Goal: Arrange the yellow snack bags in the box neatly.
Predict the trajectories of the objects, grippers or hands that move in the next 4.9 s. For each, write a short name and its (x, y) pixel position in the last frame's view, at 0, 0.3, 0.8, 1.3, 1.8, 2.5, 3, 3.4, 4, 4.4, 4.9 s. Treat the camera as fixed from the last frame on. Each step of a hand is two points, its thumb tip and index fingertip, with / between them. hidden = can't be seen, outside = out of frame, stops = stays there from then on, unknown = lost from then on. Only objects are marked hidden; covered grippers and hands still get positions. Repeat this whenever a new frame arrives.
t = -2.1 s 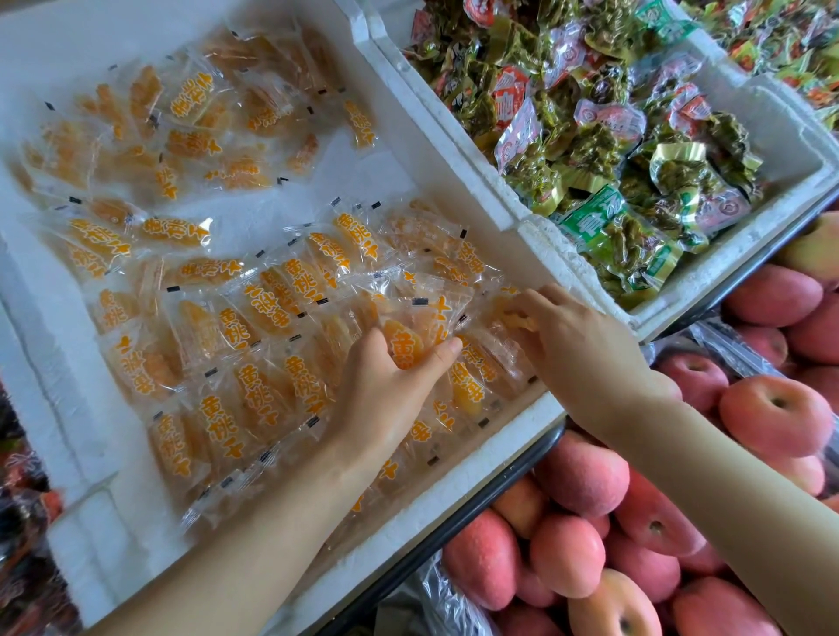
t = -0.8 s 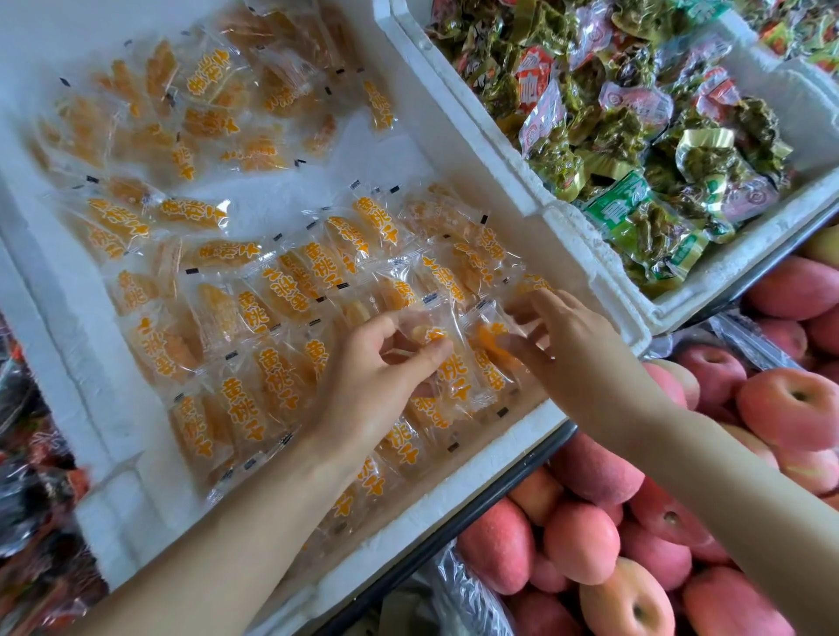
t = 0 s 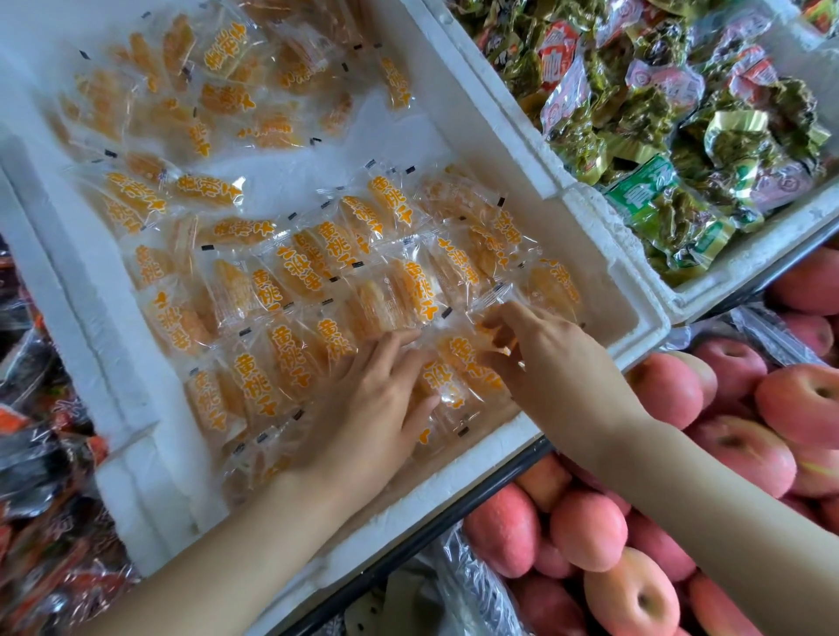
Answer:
yellow snack bag: (208, 190) (208, 190) (208, 190) (208, 190) (245, 175) (153, 205) hidden hidden hidden hidden hidden
yellow snack bag: (136, 193) (136, 193) (136, 193) (136, 193) (159, 159) (138, 223) (27, 244) (20, 251) (33, 275) (73, 294) (154, 321)
left hand: (432, 393)/(430, 360) (432, 403)/(431, 364) (279, 270)/(268, 239) (152, 170)/(75, 148) (182, 166)/(148, 153) (155, 183)/(158, 199) (50, 225)/(24, 214) (42, 241)/(15, 222) (61, 261)/(32, 247) (96, 277)/(68, 261) (126, 308)/(170, 317)
right hand: (477, 337)/(480, 322) (481, 327)/(500, 330) (362, 235)/(348, 201) (198, 195)/(192, 145) (233, 182)/(242, 139) (163, 193)/(156, 199) (175, 229)/(209, 200) (140, 209)/(160, 189) (222, 426)/(172, 415) (196, 415)/(174, 385) (122, 358)/(164, 321)

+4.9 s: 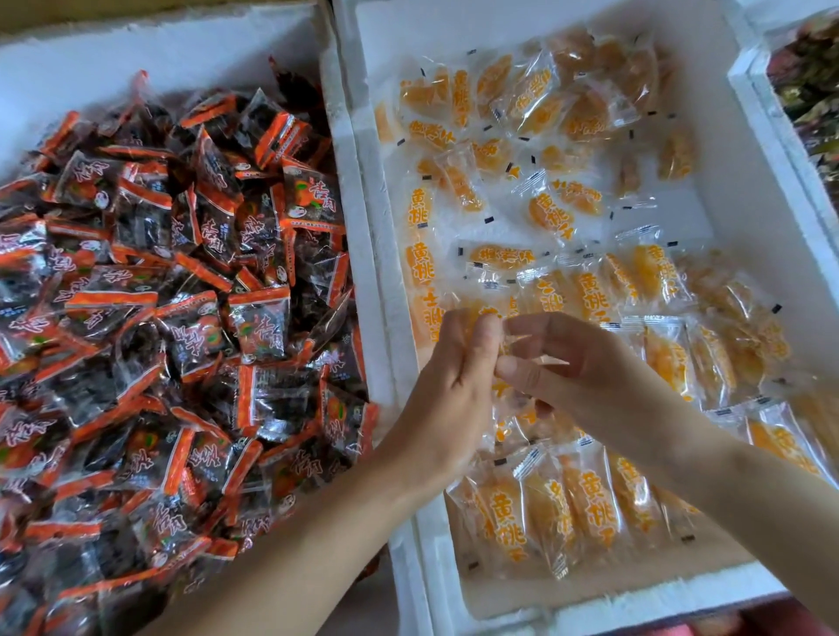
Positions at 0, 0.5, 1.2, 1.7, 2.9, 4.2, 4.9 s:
yellow snack bag: (488, 334) (580, 360) (564, 395) (579, 396) stops
yellow snack bag: (502, 256) (502, 256) (502, 256) (502, 256) (543, 303) (528, 311) (528, 311)
yellow snack bag: (551, 216) (551, 216) (551, 216) (551, 216) (584, 273) (597, 296) (597, 296)
yellow snack bag: (578, 197) (578, 197) (578, 197) (578, 197) (578, 197) (578, 197) (651, 136)
left hand: (492, 322)/(517, 339) (527, 347)/(525, 348) (530, 423)/(533, 354) (526, 267)/(517, 225) (542, 296)/(577, 267) (506, 186)/(505, 124) (568, 157)/(536, 135)
right hand: (500, 371)/(490, 335) (575, 357)/(587, 372) (534, 398)/(552, 367) (549, 248)/(561, 207) (588, 254)/(591, 252) (575, 211)/(591, 181) (621, 160)/(651, 175)

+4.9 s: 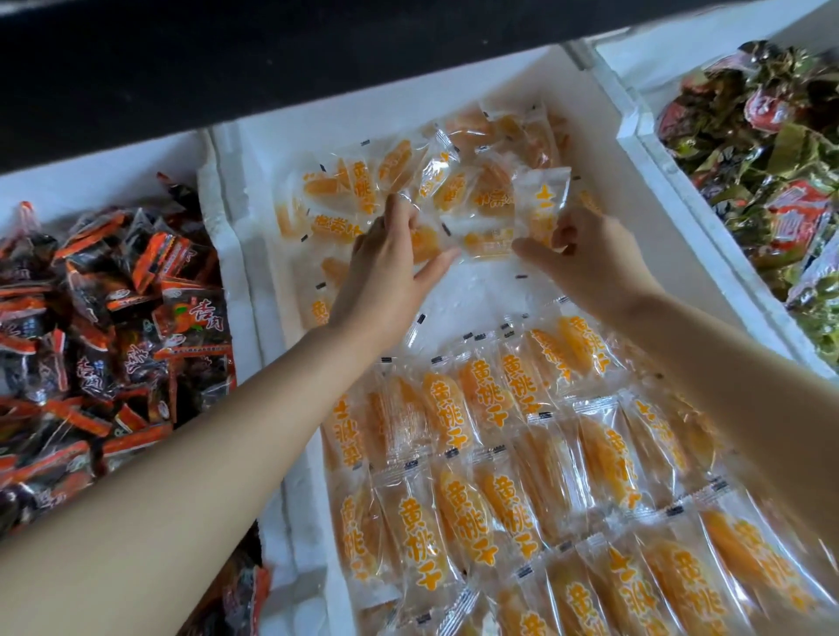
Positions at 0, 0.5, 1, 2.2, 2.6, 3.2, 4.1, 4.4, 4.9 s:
yellow snack bag: (541, 214) (628, 307) (621, 330) stops
yellow snack bag: hidden hidden hidden (642, 338) (634, 323) (775, 440) (703, 432) (714, 433) hidden
left hand: (459, 246)/(422, 228) (569, 342)/(534, 348) (581, 345)/(540, 351) (644, 317)/(621, 316) (637, 282)/(625, 287) (770, 404)/(739, 382) (700, 454)/(668, 373) (649, 412)/(616, 370) (404, 315)/(396, 277)
right hand: (519, 239)/(553, 249) (629, 315)/(643, 310) (668, 323)/(665, 297) (690, 309)/(694, 272) (698, 305)/(682, 289) (749, 472)/(773, 415) (751, 450)/(735, 410) (712, 389)/(708, 374) (518, 271)/(519, 215)

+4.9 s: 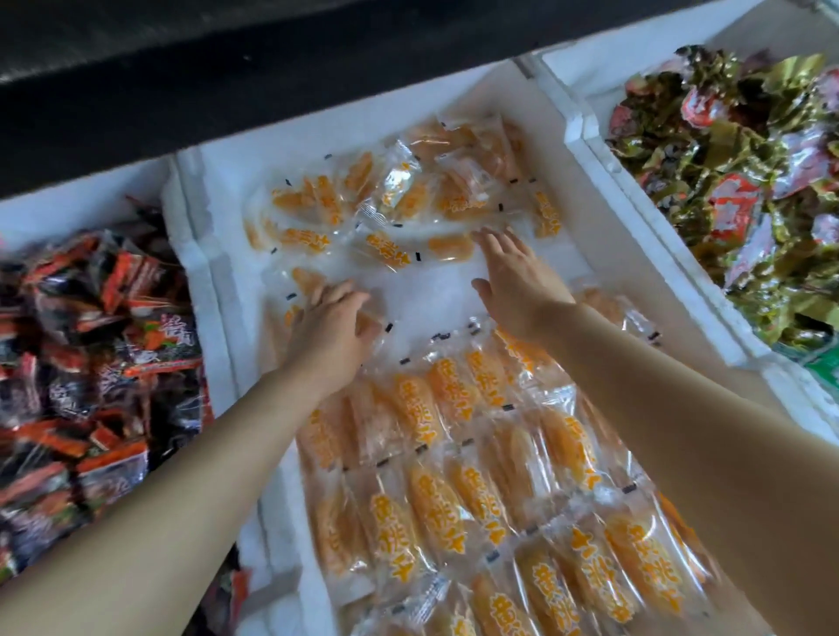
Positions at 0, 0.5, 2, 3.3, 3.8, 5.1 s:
yellow snack bag: (366, 324) (359, 324) (88, 427) (122, 481) (172, 567) outside
yellow snack bag: (448, 247) (443, 266) hidden hidden hidden hidden
left hand: (373, 319)/(364, 284) (382, 317)/(363, 292) (202, 395)/(189, 358) (247, 446)/(222, 395) (282, 512)/(256, 447) (406, 599)/(390, 551)
right hand: (479, 272)/(477, 218) (451, 276)/(457, 244) (309, 345)/(332, 324) (337, 476)/(351, 481) (367, 613)/(348, 626) (429, 634)/(457, 611)

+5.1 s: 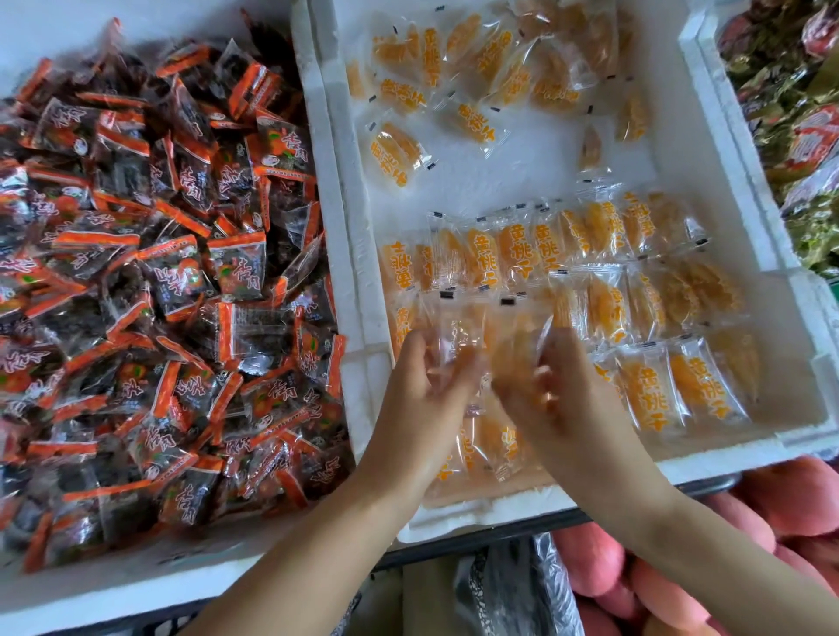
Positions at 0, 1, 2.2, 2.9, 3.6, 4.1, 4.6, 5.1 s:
yellow snack bag: (455, 338) (442, 325) (531, 395) (544, 422) (486, 434) (479, 438) stops
yellow snack bag: (590, 148) (590, 148) (590, 148) (590, 148) (590, 148) (590, 148) (579, 147) (522, 133)
yellow snack bag: (400, 148) (400, 148) (400, 148) (400, 148) (400, 148) (400, 148) (403, 139) (442, 129)
yellow snack bag: (387, 161) (387, 161) (387, 161) (387, 161) (387, 161) (387, 161) (386, 144) (414, 173)
left hand: (490, 348)/(473, 328) (454, 332)/(456, 313) (534, 401)/(520, 342) (559, 432)/(534, 423) (483, 448)/(496, 391) (488, 279)/(487, 250) (443, 171)/(424, 141) (452, 147)/(412, 89)
right hand: (498, 377)/(526, 360) (493, 407)/(484, 410) (553, 427)/(538, 391) (589, 410)/(584, 410) (518, 391)/(515, 360) (553, 275)/(544, 257) (572, 155)/(573, 136) (508, 124)/(527, 103)

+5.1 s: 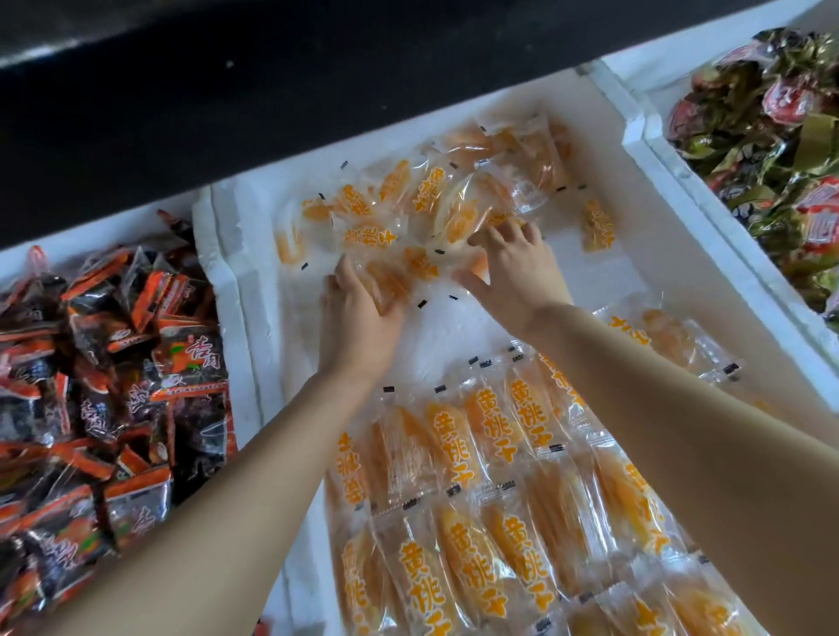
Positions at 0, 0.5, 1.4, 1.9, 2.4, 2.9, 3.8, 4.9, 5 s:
yellow snack bag: (421, 264) (418, 264) (523, 276) (637, 578) outside outside stops
yellow snack bag: (384, 282) (384, 281) (442, 272) (530, 393) (569, 477) (667, 568) outside outside outside
yellow snack bag: (361, 332) (395, 352) (461, 344) (541, 517) (579, 621) outside outside outside outside
left hand: (398, 298)/(344, 249) (415, 298)/(362, 256) (465, 267)/(443, 248) (559, 401)/(542, 363) (602, 481)/(570, 425) (668, 576)/(671, 532) outside/(697, 568) (616, 628)/(608, 549) (621, 630)/(614, 545)
right hand: (455, 264)/(473, 234) (424, 275)/(432, 265) (519, 254)/(530, 302) (621, 564)/(635, 551) (622, 626)/(633, 620) (677, 586)/(656, 574) outside/(741, 627) (667, 596)/(645, 559) (663, 606)/(635, 552)

